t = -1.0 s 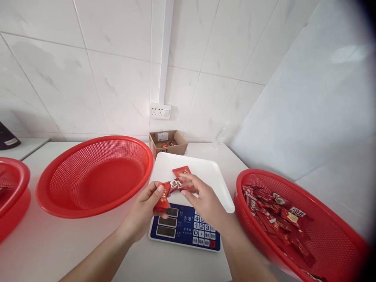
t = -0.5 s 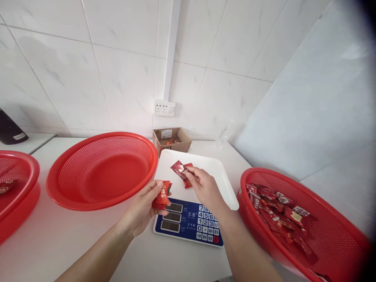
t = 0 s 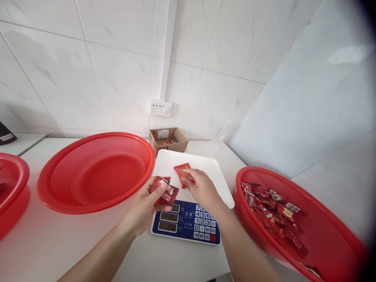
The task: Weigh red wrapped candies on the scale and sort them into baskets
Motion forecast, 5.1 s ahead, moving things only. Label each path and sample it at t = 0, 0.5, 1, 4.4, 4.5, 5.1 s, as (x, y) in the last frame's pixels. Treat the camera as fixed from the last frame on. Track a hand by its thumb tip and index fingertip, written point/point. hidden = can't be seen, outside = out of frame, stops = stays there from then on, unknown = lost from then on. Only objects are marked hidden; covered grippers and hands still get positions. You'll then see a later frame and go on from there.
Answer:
small red candy with gold lettering: (154, 186) hidden hidden hidden hidden (95, 194)
dark red candy packet: (167, 193) (165, 189) (173, 191) hidden hidden (112, 193)
red and orange snack packet: (184, 173) (187, 173) (182, 176) (117, 177) stops
white and red candy packet: hidden hidden hidden (294, 186) (288, 180) (190, 170)
red and orange snack packet: hidden hidden hidden (290, 203) (282, 196) (182, 177)
left hand: (167, 182)/(169, 181) (166, 182)/(167, 178) (175, 184)/(177, 180) unknown
right hand: (182, 179)/(179, 172) (190, 175)/(186, 167) (192, 180)/(186, 172) (303, 203)/(294, 185) (296, 197)/(289, 178) (201, 177)/(194, 166)

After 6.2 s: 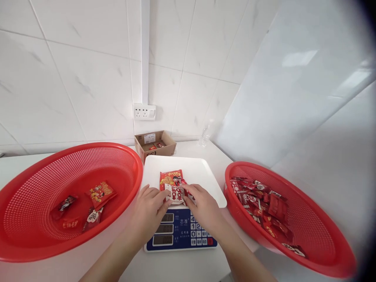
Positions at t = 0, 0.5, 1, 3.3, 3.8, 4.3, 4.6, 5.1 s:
white and red candy packet: (174, 193) (160, 185) (170, 189) (166, 190) stops
slim red and white candy bar: (187, 193) (187, 192) (184, 184) (187, 192) stops
small red candy with gold lettering: hidden hidden hidden hidden (278, 211) (204, 189) (177, 187) (177, 190)
left hand: (169, 200)/(171, 196) (145, 185)/(155, 184) (162, 181)/(173, 179) unknown
right hand: (187, 196)/(179, 186) (187, 194)/(179, 185) (187, 198)/(178, 187) (272, 226)/(266, 215) (276, 216)/(289, 223) (207, 193)/(208, 193) (180, 189)/(180, 192) (219, 187)/(216, 172)

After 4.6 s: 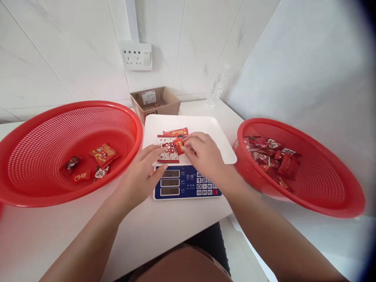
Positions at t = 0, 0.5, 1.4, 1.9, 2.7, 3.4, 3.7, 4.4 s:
left hand: (165, 164)/(167, 150) (171, 156)/(173, 143) (161, 173)/(163, 156) (154, 197)/(159, 188) (167, 205)/(169, 192) (91, 174)/(86, 164) (66, 163)/(66, 152) (167, 151)/(167, 141)
right hand: (184, 147)/(184, 149) (236, 136)/(233, 117) (223, 166)/(218, 158) (236, 178)/(232, 170) (240, 194)/(233, 189) (227, 192)/(225, 185) (226, 189)/(227, 183) (195, 152)/(189, 146)

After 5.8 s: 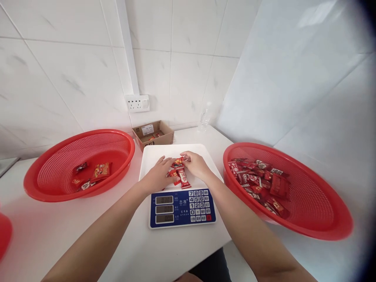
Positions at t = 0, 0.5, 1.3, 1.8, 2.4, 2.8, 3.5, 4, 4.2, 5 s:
left hand: (178, 177)/(177, 160) (178, 179)/(178, 161) (179, 180)/(180, 162) (180, 180)/(182, 163) (163, 184)/(165, 175) (163, 182)/(168, 175) (169, 176)/(170, 162) (134, 194)/(133, 184) (122, 208)/(122, 200) (133, 208)/(134, 199)
right hand: (184, 161)/(179, 155) (182, 171)/(181, 168) (184, 173)/(180, 169) (185, 175)/(181, 171) (191, 185)/(187, 179) (187, 183)/(182, 178) (181, 175)/(179, 168) (208, 187)/(206, 178) (206, 193)/(203, 183) (205, 190)/(203, 185)

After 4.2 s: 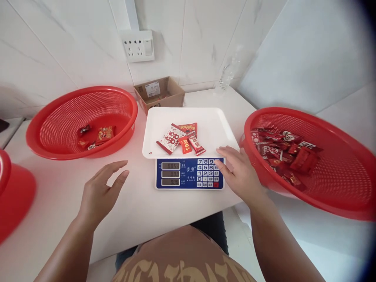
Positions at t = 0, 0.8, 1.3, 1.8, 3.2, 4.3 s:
white and red candy packet: (171, 139) (171, 139) (173, 138) (175, 134) (179, 134) (166, 140)
slim red and white candy bar: (196, 144) (196, 144) (196, 144) (196, 144) (201, 137) (192, 143)
left hand: (125, 170)/(125, 162) (136, 170)/(138, 162) (168, 149)/(171, 141) (175, 142)/(181, 127) (186, 142)/(187, 133) (154, 139)/(151, 121)
right hand: (218, 161)/(214, 151) (217, 158)/(214, 153) (217, 157)/(213, 153) (217, 156)/(213, 152) (199, 138)/(196, 127) (198, 142)/(195, 138)

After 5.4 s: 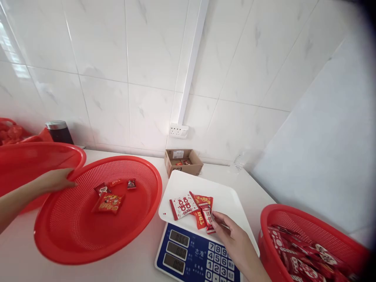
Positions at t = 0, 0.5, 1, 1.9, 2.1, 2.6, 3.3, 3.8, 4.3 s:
red plastic basket: (34, 166) (34, 166) (79, 168) (128, 171) stops
white and red candy packet: (184, 206) (184, 206) (184, 206) (184, 206) (184, 206) (190, 201) (196, 199) (170, 189) (141, 180)
slim red and white candy bar: (208, 219) (208, 218) (208, 218) (209, 217) (209, 217) (211, 218) (217, 209) (173, 200) hidden
right hand: (213, 220)/(210, 213) (212, 220)/(210, 213) (212, 220)/(210, 214) (211, 221)/(209, 214) (210, 222)/(209, 217) (213, 222)/(213, 219) (220, 221)/(223, 217) (203, 221)/(200, 214) (199, 219)/(200, 217)

